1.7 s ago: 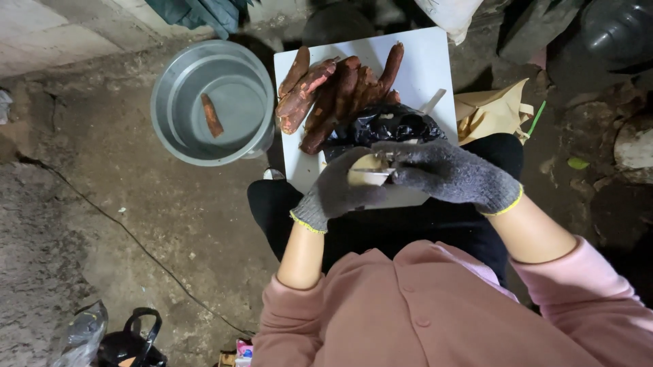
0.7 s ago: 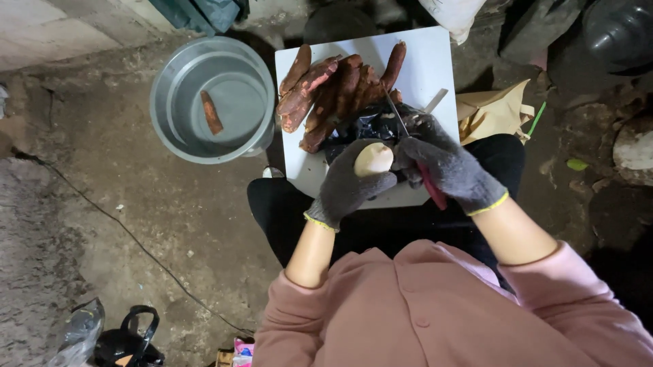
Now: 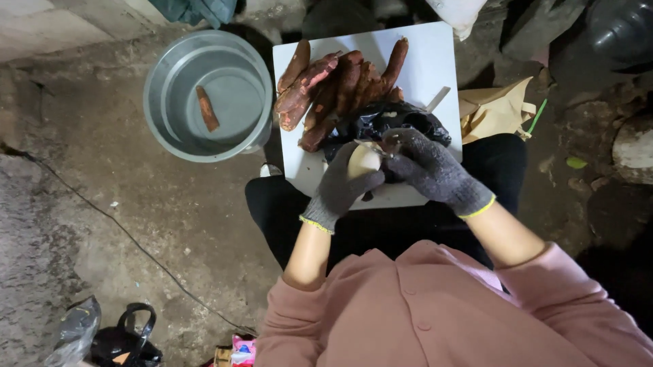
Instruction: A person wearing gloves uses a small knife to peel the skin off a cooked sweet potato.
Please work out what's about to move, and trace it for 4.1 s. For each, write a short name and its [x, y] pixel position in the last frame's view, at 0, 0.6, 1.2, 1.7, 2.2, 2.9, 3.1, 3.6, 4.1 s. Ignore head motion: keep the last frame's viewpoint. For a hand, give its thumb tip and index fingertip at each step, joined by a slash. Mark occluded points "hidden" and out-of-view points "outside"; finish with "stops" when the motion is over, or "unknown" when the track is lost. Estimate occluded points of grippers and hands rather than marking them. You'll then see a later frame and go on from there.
peeled white sweet potato: [364, 161] [364, 155] [355, 128] [357, 132] [369, 129] [351, 135] [324, 137] [264, 119] [253, 109]
small pink-handled knife: [393, 157] [391, 151] [383, 114] [369, 114] [362, 114] stops
left hand: [385, 172]/[367, 147] [373, 157]/[350, 140] [365, 126]/[342, 117] [354, 123]/[345, 117] [370, 124]/[360, 111] [336, 119]/[330, 112] [315, 128]/[308, 124] [268, 127]/[261, 127] [251, 118]/[252, 117]
right hand: [391, 155]/[386, 139] [371, 137]/[372, 140] [373, 124]/[383, 97] [372, 119]/[381, 93] [365, 114]/[368, 91] [347, 122]/[350, 110] [316, 128]/[321, 115] [255, 120]/[264, 111] [238, 109]/[254, 100]

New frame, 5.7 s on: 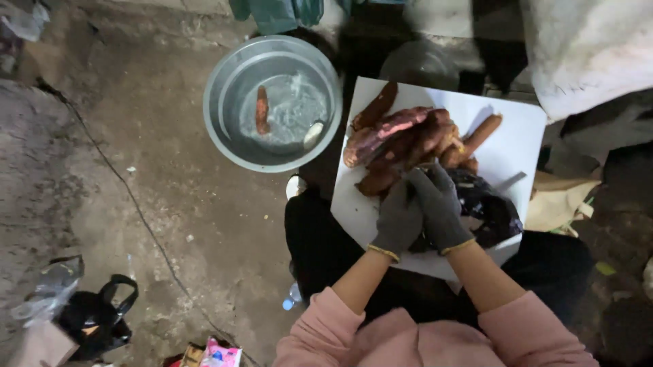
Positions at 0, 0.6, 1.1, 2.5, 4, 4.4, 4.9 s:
small pink-handled knife: [437, 182] [437, 182] [437, 182] [425, 190] [518, 202] [531, 234] [545, 296]
thick brown unpeeled sweet potato: [428, 139] [428, 139] [428, 139] [428, 139] [474, 191] [472, 230] [479, 266]
left hand: [420, 181]/[420, 178] [489, 309]/[492, 254] [491, 254]/[509, 243] [390, 192]/[387, 175] [473, 198]/[454, 160] [455, 211]/[476, 201] [491, 282]/[484, 238]
right hand: [408, 167]/[411, 166] [484, 251]/[455, 219] [454, 284]/[440, 283] [418, 215]/[431, 202] [493, 198]/[489, 187] [511, 237]/[506, 214] [545, 303]/[522, 276]

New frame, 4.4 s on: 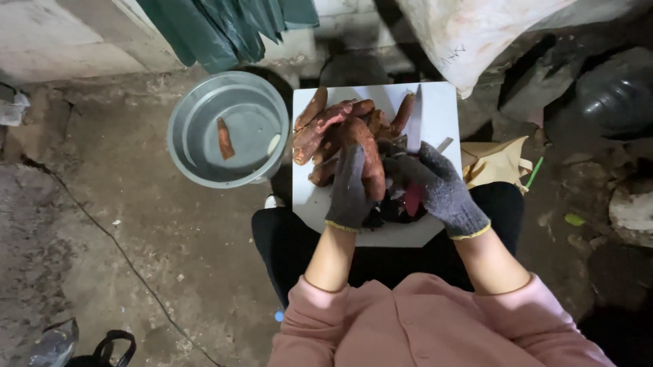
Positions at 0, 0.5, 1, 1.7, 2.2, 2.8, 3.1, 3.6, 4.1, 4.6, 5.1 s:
small pink-handled knife: [413, 153] [411, 178] [406, 199] [399, 193] [383, 173] [401, 186] [426, 186] [410, 186] [440, 167] [432, 175] [406, 199]
thick brown unpeeled sweet potato: [366, 158] [371, 178] [379, 180] [380, 179] [366, 173] [375, 186] [377, 183] [357, 177] [382, 188] [386, 193] [376, 190]
left hand: [355, 150]/[368, 140] [392, 194]/[375, 161] [393, 186]/[380, 164] [387, 184]/[375, 158] [353, 148]/[365, 124] [387, 188]/[369, 158] [402, 205]/[378, 171] [336, 168]/[352, 157] [381, 205]/[371, 165] [392, 224]/[387, 187] [386, 211]/[373, 177]
right hand: [400, 159]/[399, 149] [416, 186]/[403, 177] [411, 204]/[406, 174] [404, 194]/[395, 156] [390, 183]/[381, 157] [405, 180]/[386, 166] [431, 159]/[411, 190] [397, 188]/[390, 174] [410, 184]/[414, 163] [404, 184]/[403, 169] [413, 201]/[397, 168]

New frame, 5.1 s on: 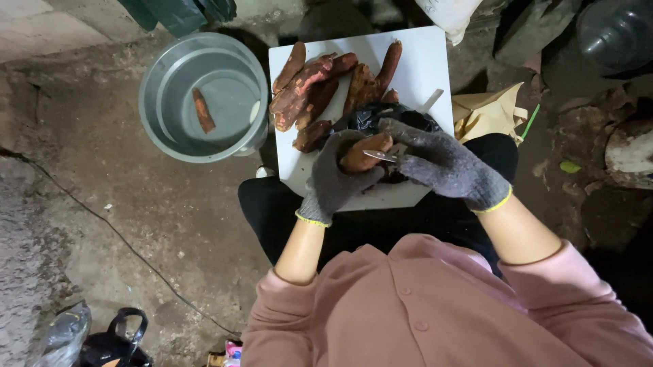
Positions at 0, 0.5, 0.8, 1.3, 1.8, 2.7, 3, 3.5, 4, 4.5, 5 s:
small pink-handled knife: [396, 160] [390, 162] [387, 158] [388, 151] [386, 139] [389, 161] [385, 144] [384, 157] [386, 173] [398, 153] [418, 156]
thick brown unpeeled sweet potato: [365, 153] [359, 158] [357, 156] [360, 155] [364, 154] [361, 165] [362, 155] [354, 163] [354, 174] [359, 186] [346, 197]
left hand: [377, 174]/[361, 138] [367, 172]/[353, 139] [370, 174]/[356, 136] [355, 172]/[352, 135] [348, 172]/[351, 134] [365, 183]/[361, 148] [351, 174]/[349, 138] [355, 177]/[354, 146] [356, 207]/[360, 164] [368, 214]/[372, 173] [354, 228]/[370, 193]
right hand: [404, 162]/[385, 126] [395, 161]/[375, 129] [396, 167]/[376, 152] [397, 160]/[377, 135] [388, 138]/[388, 175] [399, 165]/[390, 178] [389, 150]/[389, 181] [392, 159]/[395, 182] [395, 169]/[405, 205] [404, 156]/[404, 178] [414, 139]/[410, 159]

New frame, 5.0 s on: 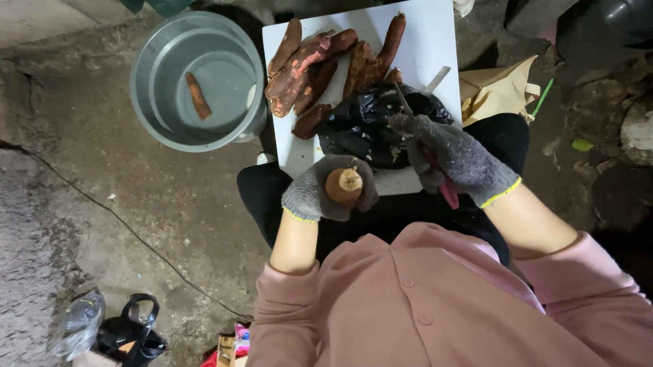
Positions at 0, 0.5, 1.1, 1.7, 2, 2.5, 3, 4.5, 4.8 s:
small pink-handled knife: [420, 140] [400, 153] [385, 154] [387, 141] [387, 153] [393, 155] [392, 157] [381, 140] [383, 145]
thick brown unpeeled sweet potato: [344, 186] [338, 177] [359, 149] [368, 149] [365, 156] [361, 156] [356, 152] [367, 147] [360, 148]
left hand: [353, 218]/[370, 180] [356, 190]/[360, 173] [377, 174]/[361, 132] [360, 171]/[356, 135] [367, 177]/[360, 139] [366, 184]/[364, 143] [366, 184]/[362, 142] [371, 159]/[354, 140] [369, 169]/[357, 135]
right hand: [416, 121]/[412, 143] [412, 155]/[392, 138] [396, 167]/[379, 139] [396, 146]/[402, 187] [398, 155]/[407, 188] [399, 155]/[383, 164] [396, 168]/[385, 166] [388, 146]/[390, 173] [391, 147]/[395, 176]

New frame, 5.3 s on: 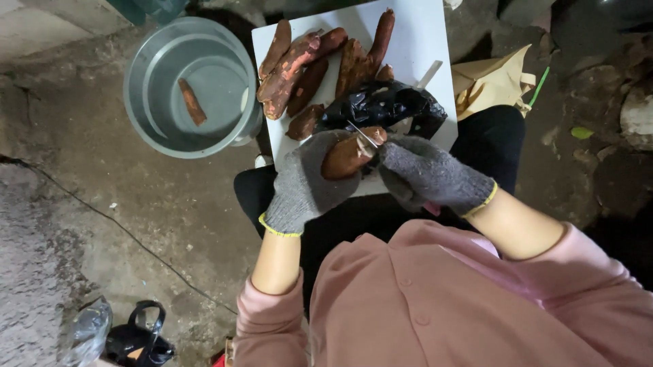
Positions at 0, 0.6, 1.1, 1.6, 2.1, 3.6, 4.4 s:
small pink-handled knife: [377, 147] [375, 158] [382, 149] [381, 121] [369, 141] [361, 142] [360, 144]
thick brown unpeeled sweet potato: [351, 154] [343, 154] [337, 143] [338, 134] [349, 141] [343, 135] [344, 139]
left hand: [355, 177]/[348, 138] [357, 181]/[348, 140] [352, 167]/[333, 129] [346, 136]/[344, 126] [350, 150]/[342, 142] [344, 135]/[337, 142] [341, 137]/[337, 145]
right hand: [381, 150]/[389, 173] [386, 169]/[365, 158] [386, 160]/[378, 176] [375, 132]/[371, 139] [369, 150]/[369, 154] stops

